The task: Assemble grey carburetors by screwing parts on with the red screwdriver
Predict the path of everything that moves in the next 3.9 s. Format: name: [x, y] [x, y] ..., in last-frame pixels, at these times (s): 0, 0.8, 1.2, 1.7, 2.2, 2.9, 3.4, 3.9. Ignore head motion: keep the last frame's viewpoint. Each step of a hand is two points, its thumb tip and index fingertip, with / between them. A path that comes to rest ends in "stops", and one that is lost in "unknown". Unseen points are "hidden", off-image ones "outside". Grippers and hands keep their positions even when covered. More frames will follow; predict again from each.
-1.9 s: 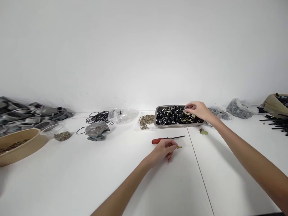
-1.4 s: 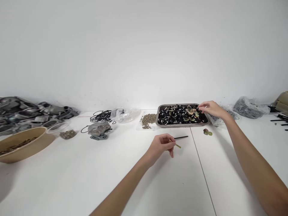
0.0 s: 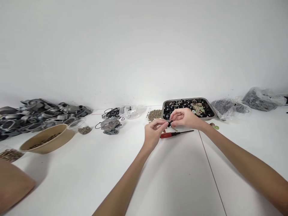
grey carburetor: [111, 125] [111, 125] [104, 131] [106, 130] [161, 146] [192, 150] stops
brass shaft with black lever: [170, 124] [167, 126] [165, 126] [165, 126] [159, 125] [164, 126] [168, 127] [177, 142]
left hand: [169, 123]/[166, 124] [165, 123]/[162, 122] [166, 124]/[162, 124] [168, 126]/[163, 125] [165, 123]/[160, 123] [167, 125]/[161, 124] [171, 127]/[164, 126] [180, 141]/[171, 142]
right hand: [171, 125]/[171, 120] [137, 119]/[134, 113] [98, 129]/[98, 118] [106, 133]/[104, 125] [158, 158]/[147, 140] [208, 155]/[198, 156] [191, 153]/[186, 141] [194, 168]/[186, 136]

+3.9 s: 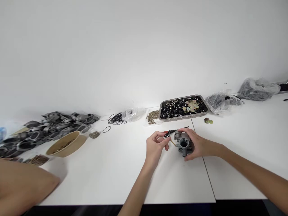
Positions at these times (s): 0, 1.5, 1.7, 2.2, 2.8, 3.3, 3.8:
grey carburetor: [184, 143] [183, 150] stops
brass shaft with black lever: [169, 138] [176, 151] stops
left hand: [171, 137]/[165, 138] [172, 150]/[173, 156] [171, 150]/[172, 153] [170, 152]/[169, 151] [173, 151]/[174, 150] [173, 151]/[174, 151] [164, 131]/[164, 127]
right hand: [186, 159]/[178, 132] [185, 165]/[174, 137] [185, 166]/[174, 137] [185, 167]/[174, 137] [185, 167]/[174, 137] [185, 166]/[173, 137] [189, 168]/[175, 136]

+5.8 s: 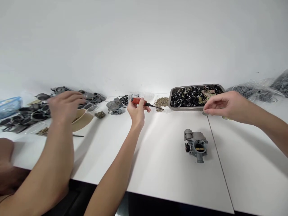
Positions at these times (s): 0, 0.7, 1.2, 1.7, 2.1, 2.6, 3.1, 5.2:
red-handled screwdriver: hidden [146, 104] [146, 104] [142, 102] [159, 105] [170, 111] [170, 112] hidden
small brass disc: [205, 113] [199, 144] stops
right hand: [203, 113]/[205, 113] [198, 141]/[199, 146] [198, 145]/[196, 147] [196, 145]/[191, 140] [191, 124]/[190, 119] [190, 126]/[190, 124] [190, 125]/[190, 124] [199, 161]/[185, 147]

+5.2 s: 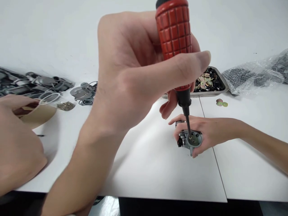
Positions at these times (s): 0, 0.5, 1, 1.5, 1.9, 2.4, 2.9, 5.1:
red-handled screwdriver: hidden hidden [181, 80] hidden [199, 93] [207, 96] hidden hidden
right hand: [195, 158]/[178, 142] [194, 154]/[178, 144] [194, 154]/[174, 143] [193, 154]/[177, 144] [194, 154]/[176, 143] [194, 155]/[175, 141] [227, 74]/[207, 71] unknown

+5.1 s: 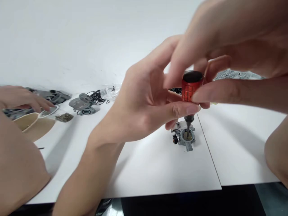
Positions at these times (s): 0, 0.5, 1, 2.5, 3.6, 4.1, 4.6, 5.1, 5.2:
red-handled screwdriver: [190, 103] [194, 103] [194, 104] [191, 105] [189, 109] [179, 107] [202, 110] [152, 103] [145, 113]
brass shaft with black lever: [175, 139] [175, 139] [175, 139] [177, 136] [177, 137] [177, 137] [176, 138] [183, 142] [183, 147]
small brass disc: [188, 137] [188, 137] [188, 137] [189, 137] [189, 138] [190, 138] [190, 139] [199, 142] [198, 147]
left hand: [207, 112]/[224, 85] [219, 113]/[216, 79] [217, 110]/[203, 95] [203, 90]/[223, 80] unknown

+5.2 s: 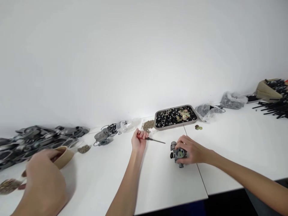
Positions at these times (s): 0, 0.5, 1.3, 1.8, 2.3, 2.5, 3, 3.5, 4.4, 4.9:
red-handled screwdriver: [149, 139] [149, 141] [151, 138] [158, 138] [158, 138] [158, 137] [162, 134] [162, 133] [163, 133] [165, 134]
grey carburetor: [179, 154] [209, 136] [260, 117] [255, 116] stops
brass shaft with black lever: hidden hidden hidden hidden hidden hidden hidden hidden [182, 118] [175, 135]
left hand: [140, 126]/[139, 132] [142, 131]/[141, 135] [146, 131]/[144, 130] [157, 130]/[154, 129] [156, 130]/[153, 130] [156, 129]/[153, 130] [159, 132]/[155, 132] [159, 132]/[156, 131] [159, 131]/[160, 132] [177, 136]/[176, 134]
right hand: [177, 161]/[176, 150] [216, 137]/[211, 134] [258, 111]/[251, 109] [192, 102]/[188, 101] [189, 103]/[186, 105] [183, 108]/[180, 109] [183, 110]/[180, 105] [184, 109]/[181, 109] [181, 118]/[180, 116] [175, 134]/[174, 136]

